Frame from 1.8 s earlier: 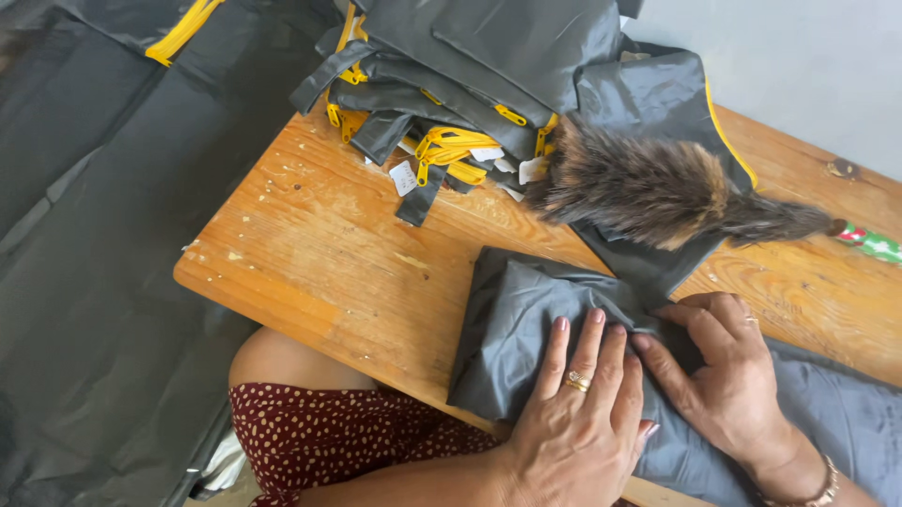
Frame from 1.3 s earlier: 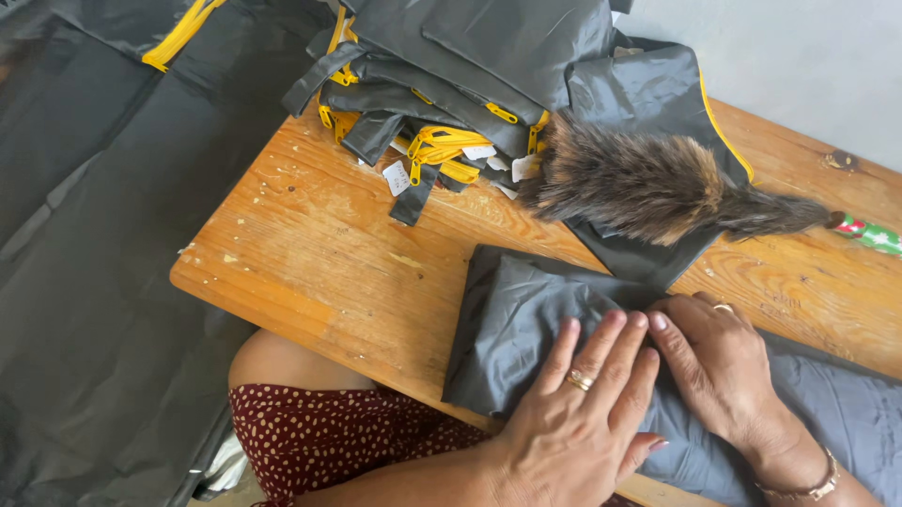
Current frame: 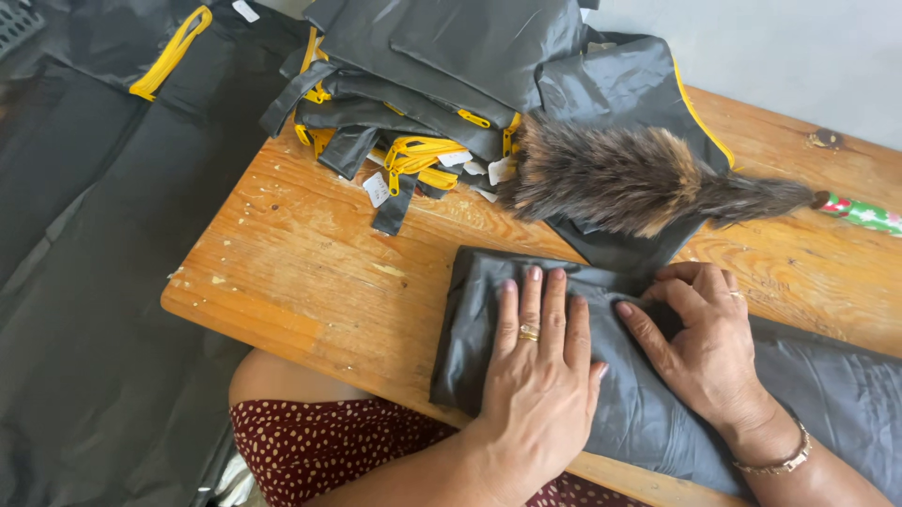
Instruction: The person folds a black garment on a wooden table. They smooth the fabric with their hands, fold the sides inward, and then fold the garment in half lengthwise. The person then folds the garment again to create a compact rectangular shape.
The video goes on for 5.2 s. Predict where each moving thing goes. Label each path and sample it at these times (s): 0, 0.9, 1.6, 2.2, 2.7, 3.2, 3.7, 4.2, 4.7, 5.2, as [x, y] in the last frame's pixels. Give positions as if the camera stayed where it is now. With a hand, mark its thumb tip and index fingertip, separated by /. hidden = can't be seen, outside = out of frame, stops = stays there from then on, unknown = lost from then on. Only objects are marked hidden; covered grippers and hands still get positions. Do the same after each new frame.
black garment folded into a long strip: [796, 394] [806, 392] [835, 416] [848, 414] [844, 410] [835, 405] [825, 420] [756, 381] [810, 404] [766, 382]
left hand: [607, 368]/[580, 296] [617, 394]/[612, 325] [607, 345]/[580, 275] [584, 309]/[597, 268] [670, 418]/[632, 314] [598, 340]/[567, 266] [573, 335]/[563, 273] [574, 335]/[581, 279] stops
right hand: [623, 311]/[643, 300] [641, 353]/[668, 332] [645, 363]/[687, 370] [657, 330]/[697, 325] [660, 323]/[702, 325] [652, 322]/[700, 320] [548, 414]/[567, 311] [729, 393]/[799, 328] [573, 414]/[603, 317] [739, 402]/[801, 340]

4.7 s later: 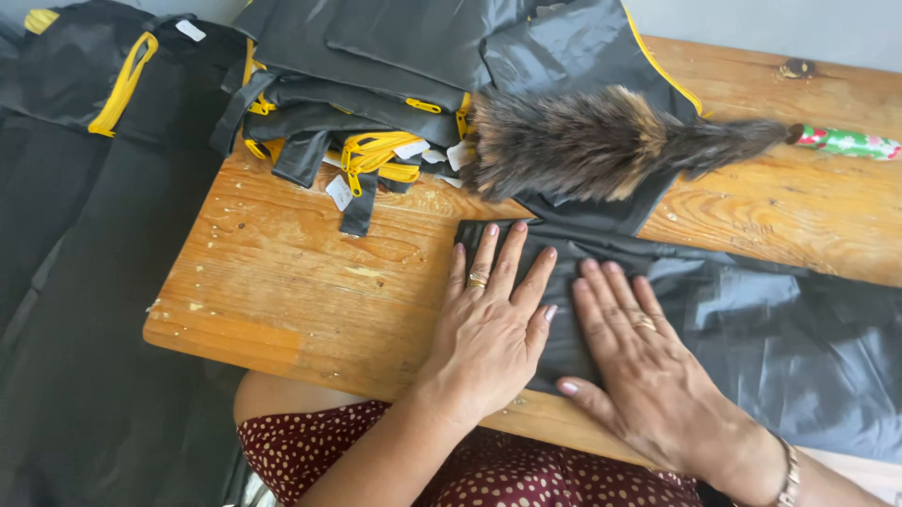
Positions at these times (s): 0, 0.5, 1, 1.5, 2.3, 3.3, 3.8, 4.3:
black garment folded into a long strip: [789, 345] [750, 328] [847, 348] [885, 361] [786, 331] outside outside outside
left hand: [551, 313]/[554, 250] [555, 311]/[552, 251] [607, 333]/[607, 270] [624, 342]/[617, 266] [551, 299]/[523, 239] [489, 335]/[466, 275] outside [851, 343]/[826, 282]
right hand: [561, 387]/[577, 287] [731, 351]/[787, 280] [652, 378]/[705, 292] [701, 369]/[769, 291] [738, 375]/[812, 309] [662, 417]/[740, 319] [731, 379]/[672, 295] unknown

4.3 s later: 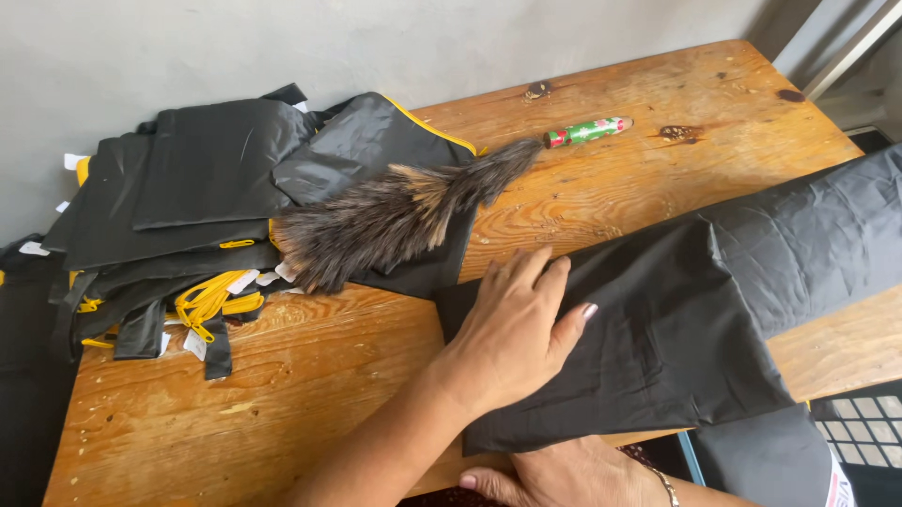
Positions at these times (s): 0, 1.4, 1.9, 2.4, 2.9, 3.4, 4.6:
black garment folded into a long strip: [691, 310] [642, 265] [613, 255] [589, 252] [585, 252] [585, 253] [592, 252]
left hand: [589, 307]/[569, 263] [514, 265]/[493, 236] [502, 254]/[467, 215] [499, 282]/[469, 248] [559, 403]/[513, 268] [465, 379]/[467, 320] [425, 380]/[438, 338]

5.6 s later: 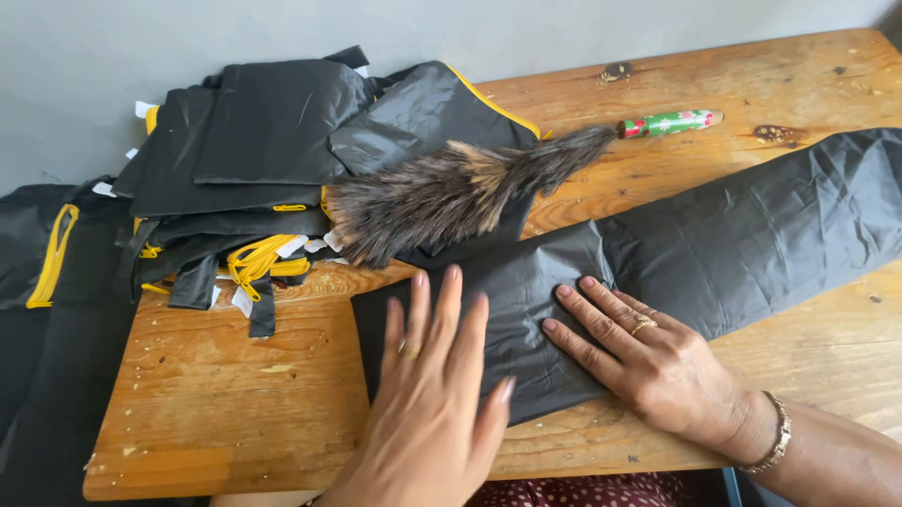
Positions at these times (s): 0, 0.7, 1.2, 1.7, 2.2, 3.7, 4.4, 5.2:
black garment folded into a long strip: [634, 275] [656, 218] [658, 216] [648, 220] [650, 221] [637, 247] [659, 237] [660, 246]
left hand: [511, 395]/[486, 306] [590, 392]/[560, 269] [586, 314]/[592, 281] [610, 325]/[604, 299] [583, 321]/[587, 288] [594, 375]/[571, 266] [622, 389]/[587, 262] [600, 199]/[552, 234]
right hand: [594, 355]/[548, 323] [599, 313]/[568, 252] [572, 233]/[566, 193] [573, 232]/[561, 198] [571, 230]/[577, 247] [617, 368]/[671, 341] [583, 276]/[609, 243] [597, 274]/[608, 256]

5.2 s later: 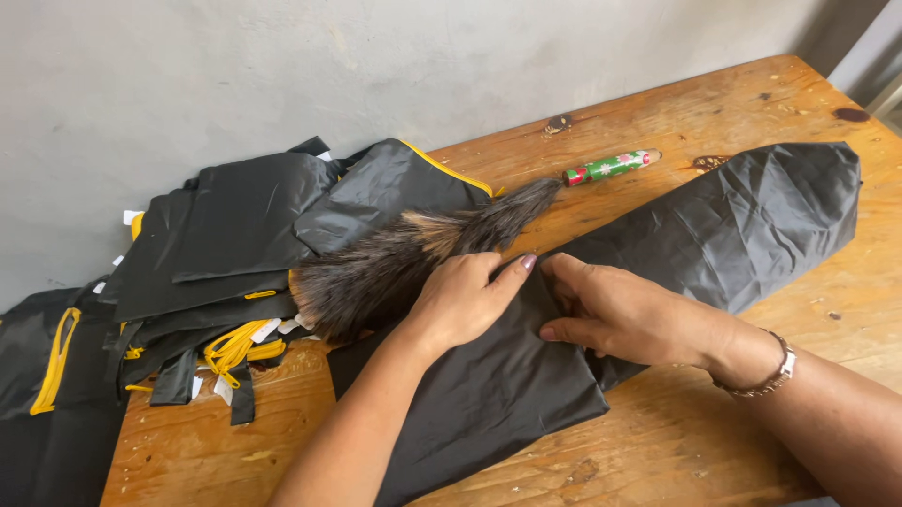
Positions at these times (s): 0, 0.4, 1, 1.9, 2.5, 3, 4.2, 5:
black garment folded into a long strip: [599, 296] [585, 311] [578, 307] [582, 304] [576, 277] [583, 299] [586, 291] [548, 425]
left hand: [531, 261]/[501, 293] [511, 249]/[466, 280] [518, 323]/[499, 304] [547, 331]/[489, 318] [543, 302]/[500, 309] [555, 304]/[490, 307] [544, 273]/[515, 287] [486, 376]/[455, 391]
right hand: [544, 329]/[557, 308] [558, 281]/[598, 325] [549, 321]/[547, 323] [538, 281]/[549, 276] [577, 329]/[596, 346] [588, 390]/[606, 386] [567, 379]/[581, 306] outside/[473, 426]

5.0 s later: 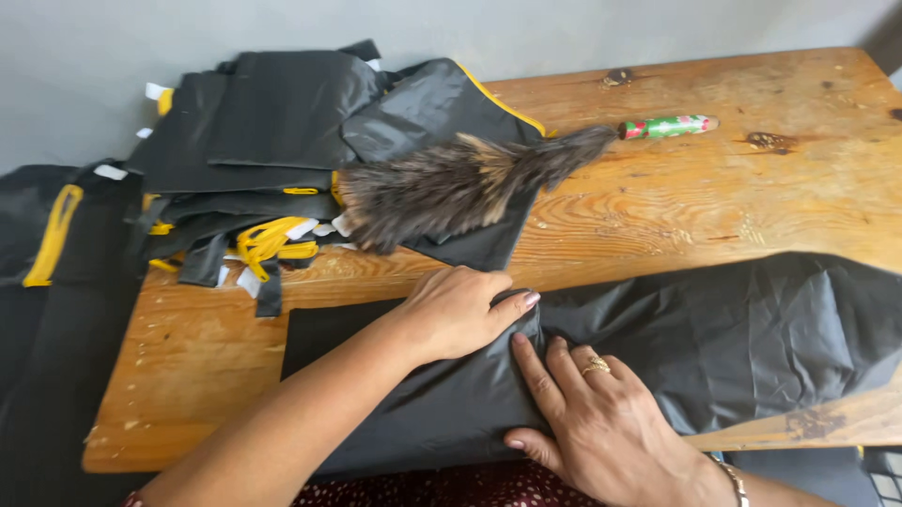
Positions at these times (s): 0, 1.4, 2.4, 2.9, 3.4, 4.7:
black garment folded into a long strip: [592, 345] [580, 351] [539, 356] [533, 365] [534, 366] [535, 354]
left hand: [535, 294]/[494, 309] [507, 325]/[486, 279] [501, 341]/[471, 286] [496, 343]/[462, 287] [497, 344]/[463, 289] [419, 349]/[394, 291]

